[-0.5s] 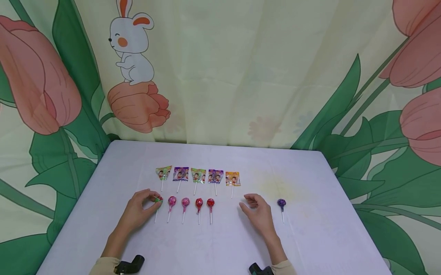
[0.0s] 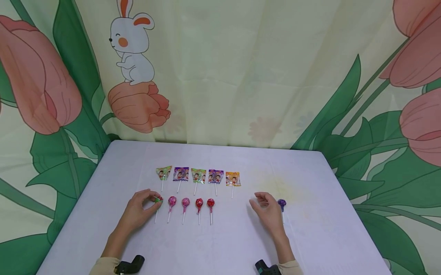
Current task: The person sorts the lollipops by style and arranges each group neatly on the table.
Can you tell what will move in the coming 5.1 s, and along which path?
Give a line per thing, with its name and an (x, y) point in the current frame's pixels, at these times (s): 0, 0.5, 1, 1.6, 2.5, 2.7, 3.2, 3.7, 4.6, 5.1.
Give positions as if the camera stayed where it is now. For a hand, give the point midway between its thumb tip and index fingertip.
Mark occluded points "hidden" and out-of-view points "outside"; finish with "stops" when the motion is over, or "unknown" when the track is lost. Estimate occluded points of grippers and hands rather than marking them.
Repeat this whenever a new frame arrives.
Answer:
purple round lollipop: (283, 205) (283, 205) (283, 205) (283, 205) (282, 204) (283, 204) (282, 204) (276, 202) (260, 201) (252, 201)
right hand: (255, 199) (263, 198) (272, 195) (284, 194) (283, 202) (283, 202) (283, 201) (277, 200) (260, 198) (251, 199)

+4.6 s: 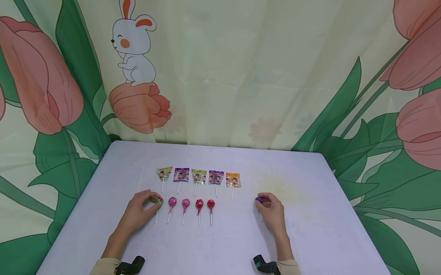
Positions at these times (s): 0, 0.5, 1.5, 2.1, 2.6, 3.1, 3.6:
purple round lollipop: (260, 202) (252, 202) (234, 202) (225, 204) (222, 205) stops
left hand: (161, 203) (161, 203) (161, 203) (161, 203) (161, 203) (161, 202) (152, 205)
right hand: (260, 199) (251, 200) (233, 201) (224, 203) (221, 204) (221, 204) (229, 208)

